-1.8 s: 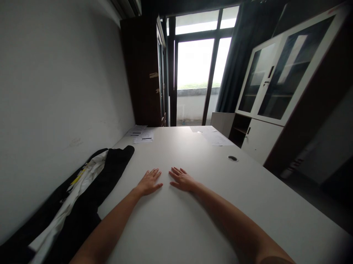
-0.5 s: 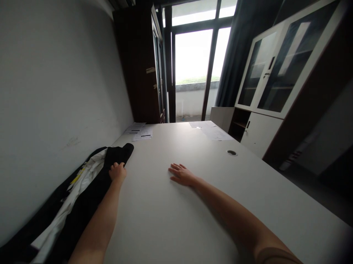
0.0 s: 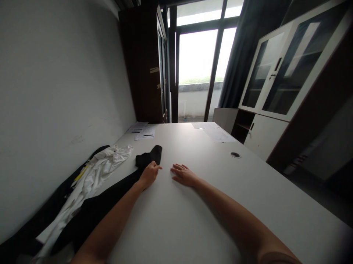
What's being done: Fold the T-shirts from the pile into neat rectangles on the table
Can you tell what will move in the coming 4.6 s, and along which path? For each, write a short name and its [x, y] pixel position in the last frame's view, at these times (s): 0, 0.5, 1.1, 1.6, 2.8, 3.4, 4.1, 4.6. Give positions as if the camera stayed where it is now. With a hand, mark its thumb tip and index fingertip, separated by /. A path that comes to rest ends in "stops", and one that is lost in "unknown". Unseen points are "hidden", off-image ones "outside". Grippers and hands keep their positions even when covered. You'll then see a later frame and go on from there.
black T-shirt with pink lettering: [108, 198] [125, 191] [125, 192] [122, 196] [143, 186] [163, 186] [165, 191] [168, 189]
left hand: [156, 170]/[161, 169] [139, 167]/[136, 164] [129, 184]/[128, 182] [138, 168]/[139, 171] [147, 198]/[145, 199] [177, 196]/[185, 196] [152, 174]/[153, 167] [152, 174]/[153, 168]

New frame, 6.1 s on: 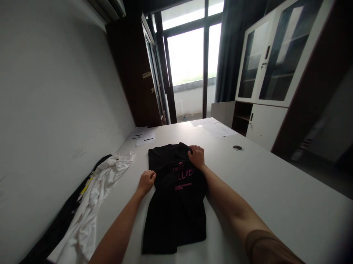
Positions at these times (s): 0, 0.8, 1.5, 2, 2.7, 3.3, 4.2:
left hand: [155, 174]/[156, 176] [172, 168]/[172, 162] [158, 156]/[158, 159] [129, 161]/[127, 159] [216, 222]/[217, 211] [192, 203]/[195, 199] [131, 231]/[132, 232]
right hand: [190, 151]/[189, 149] [180, 159]/[180, 158] [194, 153]/[194, 151] [213, 139]/[214, 139] [200, 162]/[203, 165] [201, 162]/[203, 153] [205, 152]/[208, 147]

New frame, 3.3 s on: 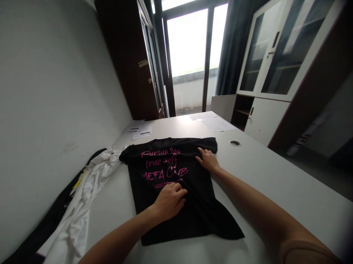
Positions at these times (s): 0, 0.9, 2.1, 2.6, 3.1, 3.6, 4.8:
black T-shirt with pink lettering: [171, 182] [166, 188] [169, 186] [170, 188] [170, 189] [172, 185] [165, 180]
left hand: [184, 200]/[188, 195] [121, 227]/[123, 227] [158, 154]/[155, 152] [159, 152]/[156, 147] unknown
right hand: [197, 157]/[199, 148] [202, 147]/[205, 142] [192, 149]/[192, 148] [182, 148]/[183, 143] [181, 143]/[183, 139] [181, 139]/[183, 137] [211, 154]/[212, 152]

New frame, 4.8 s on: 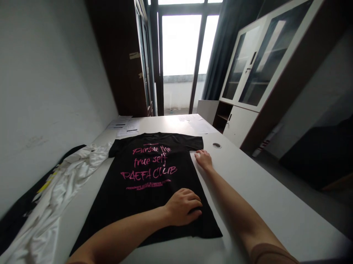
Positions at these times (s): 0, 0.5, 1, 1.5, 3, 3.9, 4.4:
black T-shirt with pink lettering: [152, 180] [152, 180] [152, 180] [152, 180] [150, 180] [139, 182] [137, 183]
left hand: [202, 214]/[203, 209] [208, 236]/[212, 214] [205, 209]/[207, 205] [212, 222]/[206, 214] [195, 209]/[200, 202] [149, 215]/[157, 220] [149, 227]/[142, 244]
right hand: [196, 154]/[197, 152] [196, 151]/[199, 147] [196, 147]/[197, 143] [192, 146]/[192, 142] [190, 137]/[192, 136] [140, 136]/[145, 131] [133, 153]/[131, 147]

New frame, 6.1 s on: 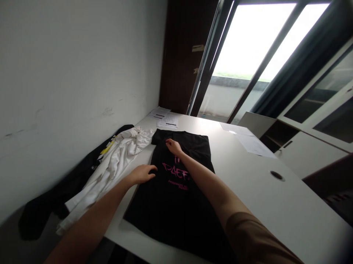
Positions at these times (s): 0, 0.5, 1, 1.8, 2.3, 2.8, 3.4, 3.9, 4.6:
black T-shirt with pink lettering: [178, 183] [176, 184] [174, 183] [170, 181] [175, 183] [179, 181] [194, 183] [197, 183] [197, 183]
left hand: [154, 176]/[157, 170] [157, 180]/[160, 175] [159, 180]/[162, 175] [160, 183]/[162, 177] [160, 182]/[162, 177] [155, 196]/[161, 192] [186, 216]/[197, 199] [208, 245]/[221, 225] [214, 231]/[219, 211]
right hand: [167, 144]/[165, 142] [156, 137]/[160, 135] [156, 133]/[158, 132] unknown

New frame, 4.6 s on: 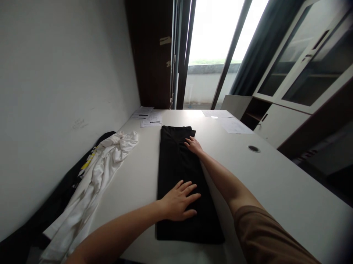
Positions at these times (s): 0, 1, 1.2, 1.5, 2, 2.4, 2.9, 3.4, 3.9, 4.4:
black T-shirt with pink lettering: [182, 174] [184, 175] [184, 175] [184, 175] [184, 175] [183, 175] [184, 174] [185, 175] [188, 180] [196, 203]
left hand: [197, 215]/[201, 195] [186, 210]/[191, 215] [188, 211]/[196, 206] [184, 207]/[193, 190] [177, 220]/[191, 208] [149, 216]/[169, 206] [162, 210]/[177, 201] [162, 220]/[182, 212] [169, 229]/[183, 224] [168, 246]/[168, 254]
right hand: [185, 143]/[186, 139] [204, 186]/[195, 177] [211, 198]/[200, 192] [222, 219]/[206, 203] [216, 224]/[200, 213] [212, 206]/[204, 205] [211, 204]/[206, 206] [214, 224]/[198, 211] [236, 240]/[206, 226] outside

